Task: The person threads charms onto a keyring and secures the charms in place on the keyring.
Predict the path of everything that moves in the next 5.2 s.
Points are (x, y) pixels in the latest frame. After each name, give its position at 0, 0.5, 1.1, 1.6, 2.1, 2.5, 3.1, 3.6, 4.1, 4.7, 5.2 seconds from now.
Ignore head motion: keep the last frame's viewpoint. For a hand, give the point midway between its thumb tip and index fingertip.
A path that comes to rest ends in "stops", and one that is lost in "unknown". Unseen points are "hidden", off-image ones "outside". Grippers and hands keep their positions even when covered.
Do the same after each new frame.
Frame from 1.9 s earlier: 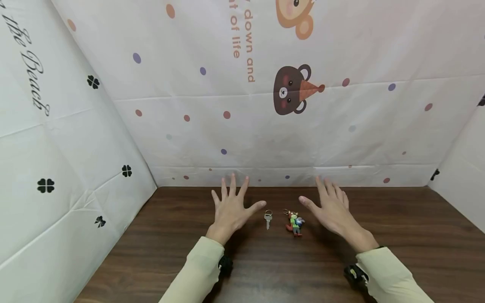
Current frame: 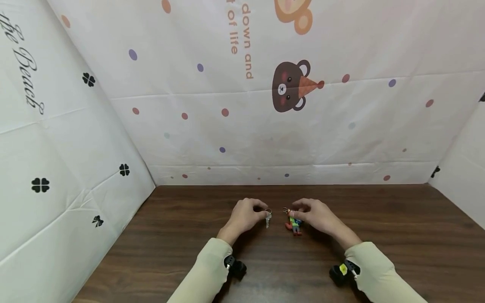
silver key on small ring: (268, 218) (267, 218) hidden hidden hidden (266, 216) (272, 211) (277, 207) (282, 205) (288, 203) (288, 201)
colorful cartoon fox charm: (294, 222) (304, 226) (310, 228) (314, 231) (315, 233) (317, 233) (308, 226) (285, 217) (284, 214) (289, 213) (289, 213)
left hand: (270, 212) (273, 215) (274, 220) (272, 218) (271, 218) (269, 214) (269, 205) (277, 203) (284, 203) stops
right hand: (294, 210) (299, 217) (300, 217) (301, 220) (303, 223) (303, 218) (297, 208) (292, 204) (290, 204) (294, 198) (294, 198)

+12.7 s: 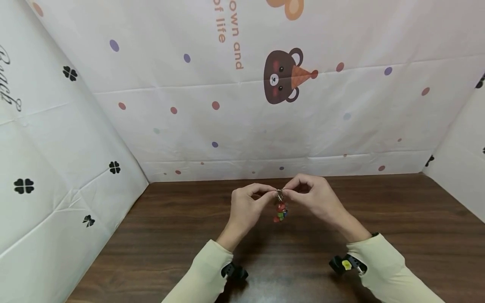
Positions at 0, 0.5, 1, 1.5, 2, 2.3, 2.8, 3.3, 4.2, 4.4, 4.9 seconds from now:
right hand: (287, 194) (287, 193) (288, 193) (288, 192) (289, 192) (289, 191) (288, 192) (287, 199) (283, 219) (281, 216) (279, 216)

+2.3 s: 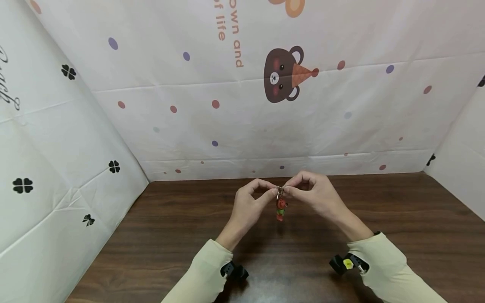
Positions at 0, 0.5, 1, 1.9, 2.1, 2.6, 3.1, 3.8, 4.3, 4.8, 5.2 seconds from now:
silver key on small ring: (278, 196) (274, 202) (278, 205) hidden hidden hidden hidden (262, 193) (260, 195) (260, 201) (260, 206)
colorful cartoon fox charm: (282, 210) (284, 210) (283, 217) (280, 221) (280, 220) (278, 218) (278, 213) (289, 194) (292, 192) (290, 200) (289, 206)
left hand: (279, 190) (278, 193) (278, 196) (278, 197) (280, 197) (281, 197) (276, 193) (266, 188) (263, 187) (262, 193) (262, 200)
right hand: (289, 190) (289, 191) (287, 199) (283, 218) (281, 216) (280, 216) (286, 215) (299, 194) (300, 190) (298, 196) (298, 202)

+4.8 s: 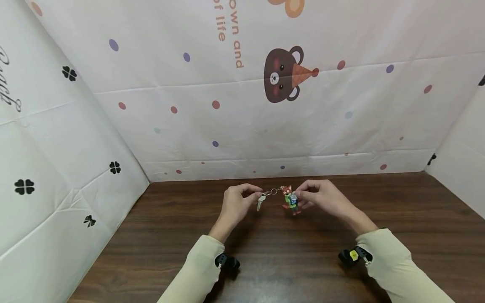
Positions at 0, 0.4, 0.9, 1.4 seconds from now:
colorful cartoon fox charm: (291, 200) (290, 206) (289, 211) hidden
left hand: (263, 193) (263, 200) (263, 204) unknown

